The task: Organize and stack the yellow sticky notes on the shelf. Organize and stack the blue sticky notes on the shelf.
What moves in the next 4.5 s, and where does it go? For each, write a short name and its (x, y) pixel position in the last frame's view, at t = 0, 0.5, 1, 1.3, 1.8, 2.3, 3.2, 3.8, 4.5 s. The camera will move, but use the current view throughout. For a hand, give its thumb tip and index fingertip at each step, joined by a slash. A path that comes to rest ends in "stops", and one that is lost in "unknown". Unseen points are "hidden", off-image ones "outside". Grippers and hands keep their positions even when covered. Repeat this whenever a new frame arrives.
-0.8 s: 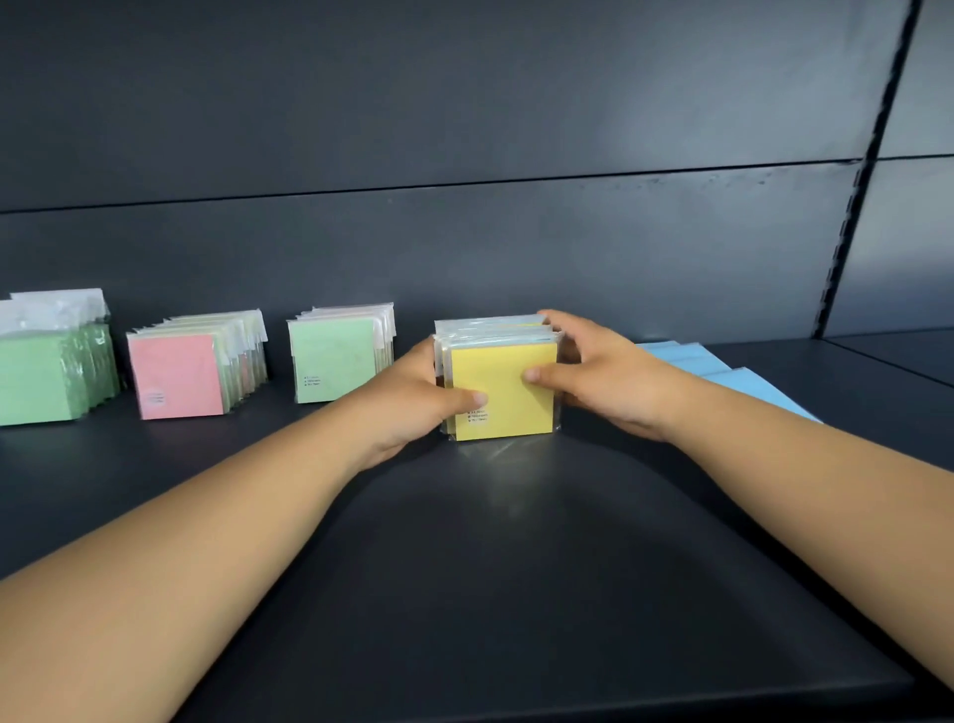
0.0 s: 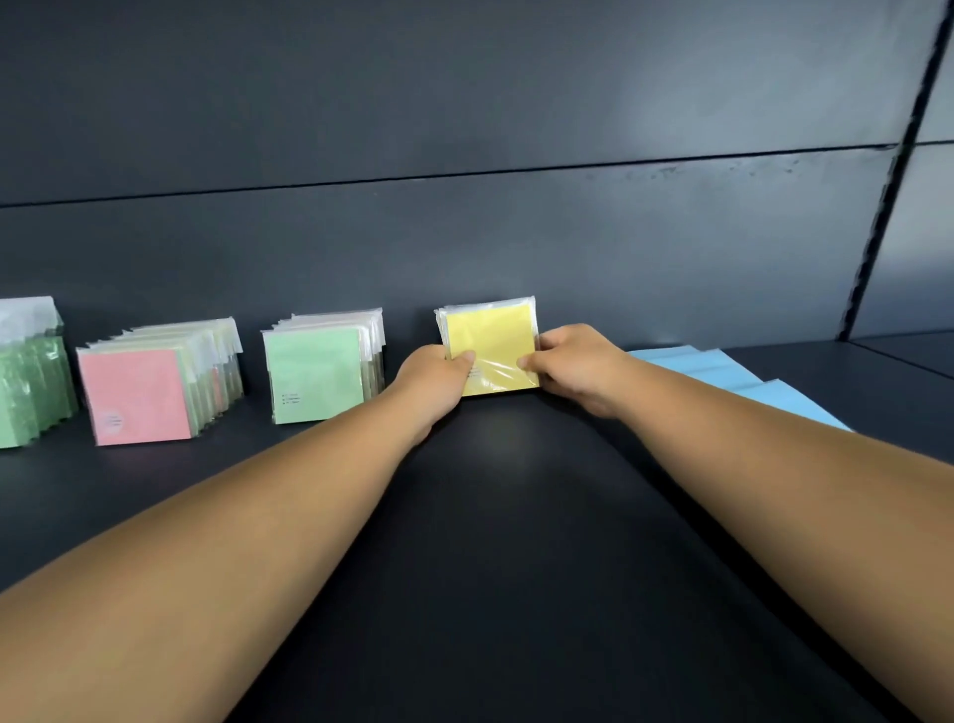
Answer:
stack of yellow sticky notes: (490, 347) (489, 353) (491, 350) (519, 342) stops
blue sticky note pack: (786, 404) (786, 404) (786, 404) (786, 404) (832, 371) (646, 344) (635, 385) (670, 390) (550, 349)
blue sticky note pack: (721, 377) (721, 377) (721, 377) (721, 377) (721, 377) (721, 377) (760, 439) (748, 368) (612, 366)
left hand: (468, 349)/(468, 377) (474, 346)/(465, 364) (493, 357)/(452, 342) (614, 354)/(608, 390) (753, 313)/(738, 357) (599, 307)/(612, 307) (583, 345)/(610, 349) (673, 310)/(687, 334) (588, 335)/(581, 329)
right hand: (519, 365)/(517, 372) (507, 369)/(522, 373) (602, 313)/(621, 331) (725, 368)/(785, 405) (809, 333)/(788, 353) (716, 363)/(732, 378) (762, 437)/(762, 425) (757, 334)/(771, 325) (702, 367)/(734, 368)

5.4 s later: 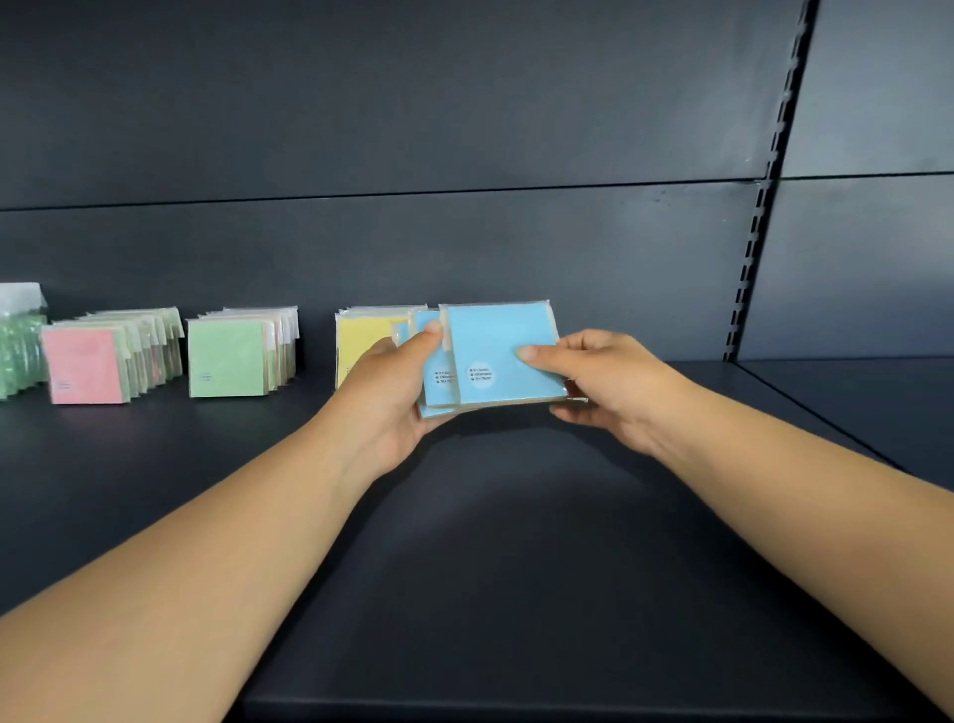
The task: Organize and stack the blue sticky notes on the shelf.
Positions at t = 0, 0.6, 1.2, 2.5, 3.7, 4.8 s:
blue sticky note pack: (504, 353) (453, 358) (442, 352) (466, 348) hidden hidden
blue sticky note pack: (547, 370) (547, 370) (561, 418) (540, 343) (524, 396) (520, 339)
left hand: (439, 325)/(458, 328) (421, 330)/(431, 333) (407, 325)/(416, 326) (467, 314)/(481, 304) (497, 391)/(508, 357) (497, 341)/(504, 337)
right hand: (513, 348)/(541, 352) (568, 339)/(592, 373) (552, 397)/(602, 382) (535, 332)/(532, 326) (556, 387)/(530, 360) (547, 343)/(536, 349)

